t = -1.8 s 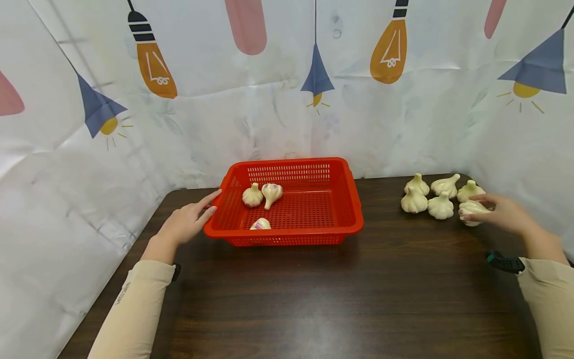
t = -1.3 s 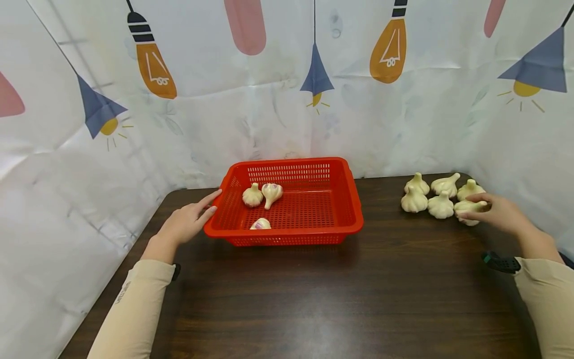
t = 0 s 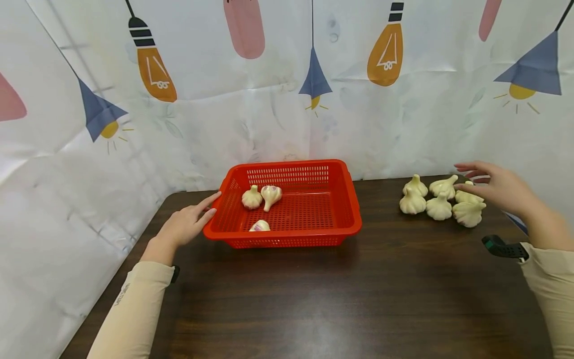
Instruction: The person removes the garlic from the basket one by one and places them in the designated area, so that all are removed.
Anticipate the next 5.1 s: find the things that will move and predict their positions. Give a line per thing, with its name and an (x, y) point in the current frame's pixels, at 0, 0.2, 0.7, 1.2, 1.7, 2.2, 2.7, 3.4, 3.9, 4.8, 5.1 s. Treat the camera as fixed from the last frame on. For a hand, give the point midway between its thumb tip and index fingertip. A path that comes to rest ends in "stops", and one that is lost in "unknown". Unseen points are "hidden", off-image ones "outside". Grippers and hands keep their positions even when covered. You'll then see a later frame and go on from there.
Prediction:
purple-streaked garlic bulb: (259, 227) (259, 227) (259, 227) (259, 227) (259, 227) (259, 227) (259, 227) (258, 226) (258, 221) (274, 206) (282, 207)
right hand: (449, 175) (430, 168) (376, 156) (319, 166) (274, 190) (255, 208) (247, 220) (245, 228) (244, 222) (259, 208) (270, 209)

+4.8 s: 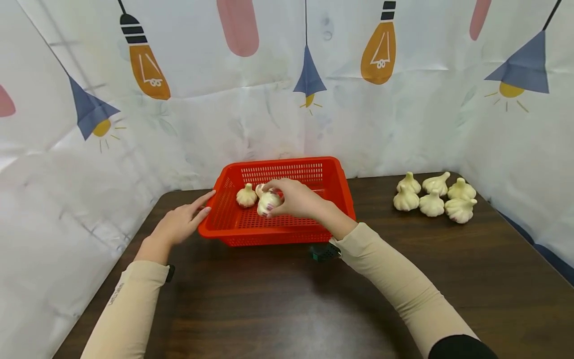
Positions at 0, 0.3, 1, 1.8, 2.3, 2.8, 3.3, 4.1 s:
purple-streaked garlic bulb: (269, 204) (278, 205) (317, 201) (376, 194) (398, 205) (416, 215) (426, 219) (415, 219)
right hand: (254, 206) (265, 207) (309, 203) (370, 194) (391, 207) (408, 214) (416, 221) (403, 220)

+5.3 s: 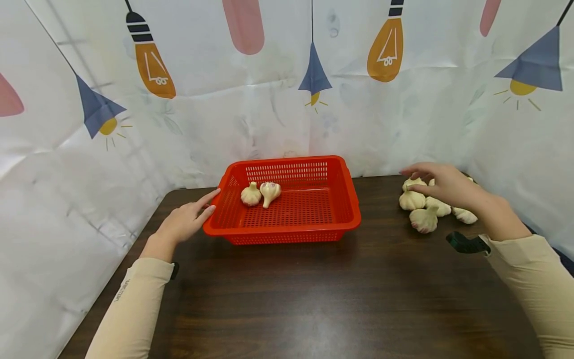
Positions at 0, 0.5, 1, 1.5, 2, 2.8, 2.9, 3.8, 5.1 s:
long-stemmed white garlic bulb: (270, 192) (270, 192) (270, 192) (270, 192) (269, 192) (270, 195) (271, 195) (274, 187) (301, 176)
right hand: (399, 183) (350, 164) (303, 162) (271, 177) (258, 193) (261, 198) (262, 198) (265, 187) (294, 178)

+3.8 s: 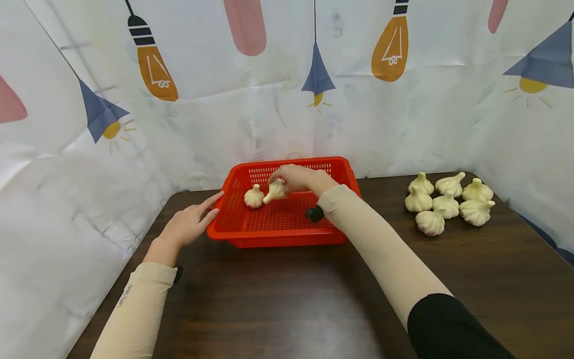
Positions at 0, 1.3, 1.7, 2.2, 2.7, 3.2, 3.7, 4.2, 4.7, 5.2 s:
long-stemmed white garlic bulb: (277, 189) (304, 179) (329, 179) (368, 186) (420, 195) (469, 212) (479, 229) (475, 232) (472, 231) (470, 229)
right hand: (269, 189) (297, 180) (324, 181) (365, 186) (421, 194) (469, 211) (480, 226) (474, 230) (472, 228) (469, 226)

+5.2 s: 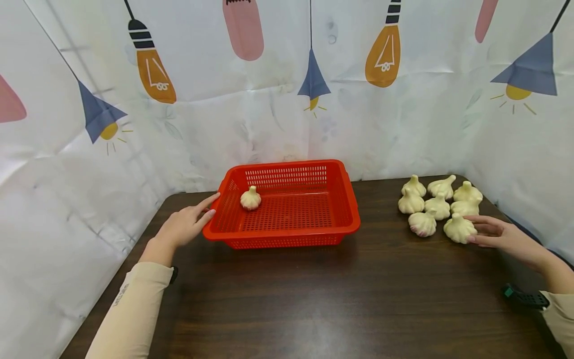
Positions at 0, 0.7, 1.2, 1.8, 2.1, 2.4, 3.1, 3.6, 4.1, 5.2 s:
right hand: (459, 228) (460, 227) (472, 226) (475, 196) (448, 180) (411, 170) (338, 155) (296, 162) (263, 180) (243, 192)

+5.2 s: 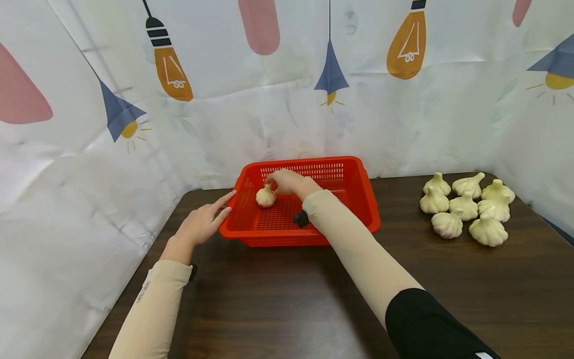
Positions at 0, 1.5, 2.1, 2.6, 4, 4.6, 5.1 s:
white garlic bulb: (265, 196) (276, 188) (291, 183) (313, 190) (429, 189) (494, 188) (535, 209)
right hand: (259, 190) (269, 179) (288, 176) (316, 183) (439, 177) (508, 174) (558, 195)

